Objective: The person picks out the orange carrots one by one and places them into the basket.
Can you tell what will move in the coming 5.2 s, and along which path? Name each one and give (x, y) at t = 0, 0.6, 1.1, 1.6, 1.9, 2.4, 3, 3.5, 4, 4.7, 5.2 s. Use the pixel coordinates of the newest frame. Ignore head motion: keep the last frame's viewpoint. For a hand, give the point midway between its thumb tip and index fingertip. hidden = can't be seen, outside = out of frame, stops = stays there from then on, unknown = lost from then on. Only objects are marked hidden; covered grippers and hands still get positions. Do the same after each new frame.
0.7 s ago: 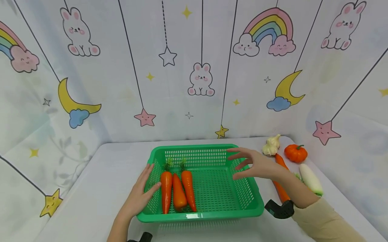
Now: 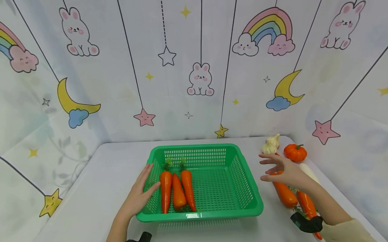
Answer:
stubby orange carrot: (284, 192) (284, 192) (284, 192) (279, 190) (278, 190) (276, 189) (270, 174) (256, 166) (236, 167) (212, 175) (202, 185)
right hand: (262, 165) (277, 177) (281, 184) (280, 187) (279, 189) (277, 188) (272, 173) (258, 165) (237, 167) (210, 177) (199, 188)

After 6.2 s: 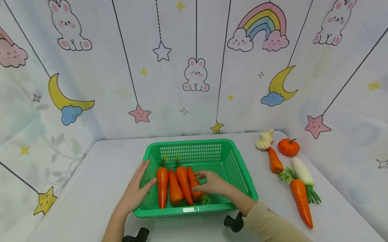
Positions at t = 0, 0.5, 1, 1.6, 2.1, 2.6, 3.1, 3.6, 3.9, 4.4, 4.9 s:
long orange carrot: (301, 201) (301, 201) (301, 201) (301, 201) (301, 201) (301, 201) (301, 201) (301, 201) (298, 201) (292, 201) (292, 199)
right hand: (194, 183) (204, 175) (226, 166) (252, 165) (272, 166) (294, 170) (301, 178) (297, 185) (293, 187) (287, 188) (289, 186)

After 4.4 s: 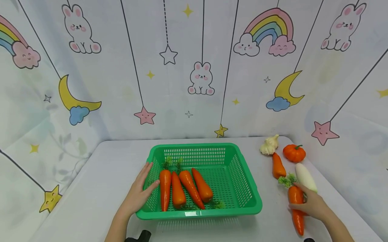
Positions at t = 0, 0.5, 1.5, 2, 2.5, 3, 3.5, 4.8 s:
long orange carrot: (297, 208) (297, 206) (272, 177) (248, 162) (229, 161) (216, 167) (210, 178) (209, 185)
right hand: (292, 195) (294, 192) (270, 162) (246, 149) (224, 151) (211, 159) (204, 170) (202, 172)

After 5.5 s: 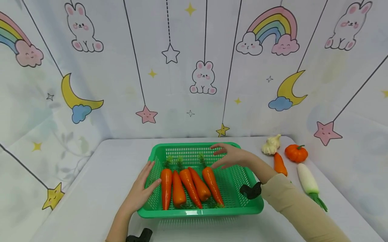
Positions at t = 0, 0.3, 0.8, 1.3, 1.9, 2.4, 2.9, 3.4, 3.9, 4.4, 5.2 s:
stubby orange carrot: (279, 165) (279, 165) (279, 165) (279, 165) (279, 165) (279, 165) (278, 164) (278, 166) (279, 169) (271, 166) (246, 162)
right hand: (212, 158) (220, 154) (242, 148) (263, 147) (276, 153) (280, 162) (280, 163) (280, 164) (282, 166) (276, 165) (256, 166)

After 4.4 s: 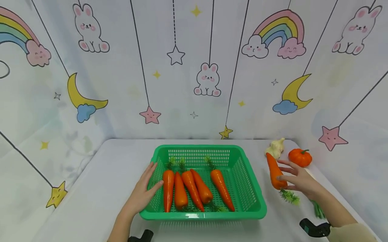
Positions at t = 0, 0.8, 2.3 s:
stubby orange carrot: (276, 173) (254, 172) (230, 181)
right hand: (279, 169) (259, 170) (228, 180)

